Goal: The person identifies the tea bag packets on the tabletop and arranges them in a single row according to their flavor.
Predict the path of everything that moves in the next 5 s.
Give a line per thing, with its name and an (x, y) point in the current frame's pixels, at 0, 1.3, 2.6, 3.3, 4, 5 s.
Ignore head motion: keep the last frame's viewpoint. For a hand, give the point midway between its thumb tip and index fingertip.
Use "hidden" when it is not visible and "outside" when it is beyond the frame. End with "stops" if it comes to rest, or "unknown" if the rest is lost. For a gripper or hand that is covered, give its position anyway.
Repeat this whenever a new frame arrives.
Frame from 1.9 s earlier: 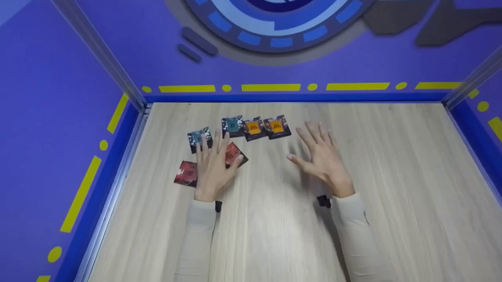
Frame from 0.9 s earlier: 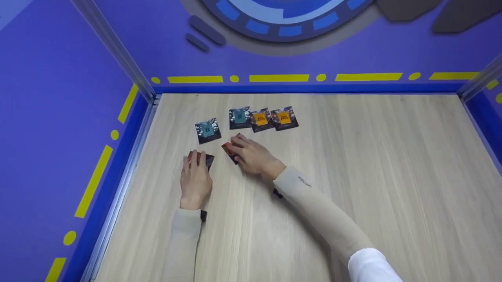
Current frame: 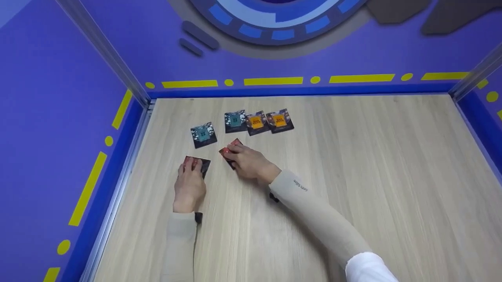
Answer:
red tea bag packet: (234, 154) (270, 159) (312, 155) (334, 153) (356, 153) (381, 157)
right hand: (231, 162) (267, 166) (309, 161) (330, 156) (350, 155) (373, 159)

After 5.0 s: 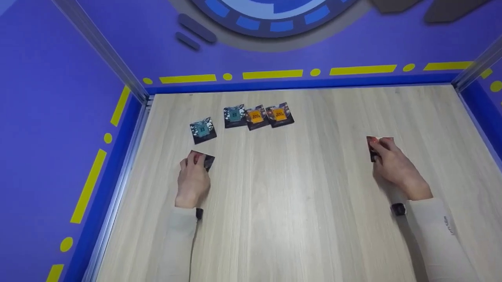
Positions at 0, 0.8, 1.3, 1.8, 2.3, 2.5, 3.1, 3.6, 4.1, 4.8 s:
red tea bag packet: (199, 163) (235, 160) (271, 154) (300, 150) (334, 150) (343, 149) (355, 150) stops
left hand: (207, 165) (244, 163) (280, 158) (310, 156) (342, 157) (351, 158) (363, 158) (364, 160) (364, 158) (338, 137)

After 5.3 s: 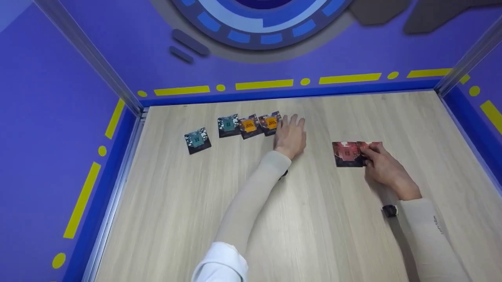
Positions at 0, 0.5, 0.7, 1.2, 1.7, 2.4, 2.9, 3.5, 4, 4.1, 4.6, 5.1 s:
orange-label tea bag packet: (272, 123) (272, 123) (272, 123) (273, 124) (277, 127) (284, 135) (295, 141) (309, 150) (318, 154) (319, 154) stops
left hand: (306, 129) (287, 124) (286, 125) (287, 129) (291, 131) (298, 140) (307, 146) (321, 155) (330, 160) (331, 161) stops

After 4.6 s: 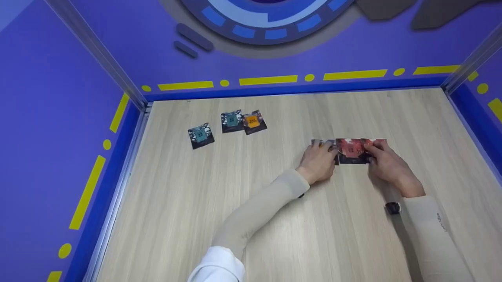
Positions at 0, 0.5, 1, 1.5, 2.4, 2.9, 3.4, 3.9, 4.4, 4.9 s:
orange-label tea bag packet: (253, 121) (253, 121) (253, 121) (253, 121) (253, 122) (252, 122) (253, 122) (254, 123) (257, 125) (262, 126)
left hand: (337, 158) (337, 158) (327, 149) (304, 134) (270, 123) (266, 123) (265, 123) (265, 124) (268, 125) (274, 128)

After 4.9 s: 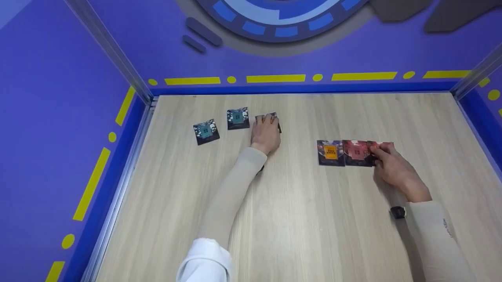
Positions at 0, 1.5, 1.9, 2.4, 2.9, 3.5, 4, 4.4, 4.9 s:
orange-label tea bag packet: (268, 125) (292, 138) (296, 142) (301, 146) (304, 150) stops
left hand: (280, 127) (303, 142) (308, 146) (313, 150) (316, 153) (317, 154) (317, 155) (317, 153) (306, 142)

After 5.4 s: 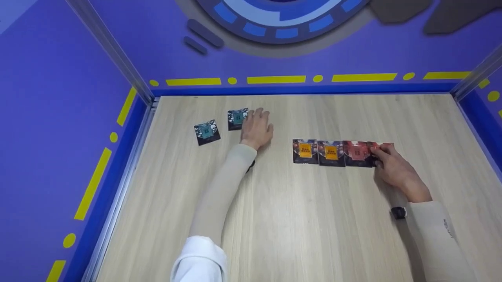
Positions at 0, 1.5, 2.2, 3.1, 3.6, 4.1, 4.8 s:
teal tea bag packet: (238, 119) (240, 122) (248, 132) (255, 143) (264, 146) (273, 148) (280, 150)
left hand: (272, 122) (251, 122) (259, 132) (267, 144) (276, 148) (286, 150) (293, 152)

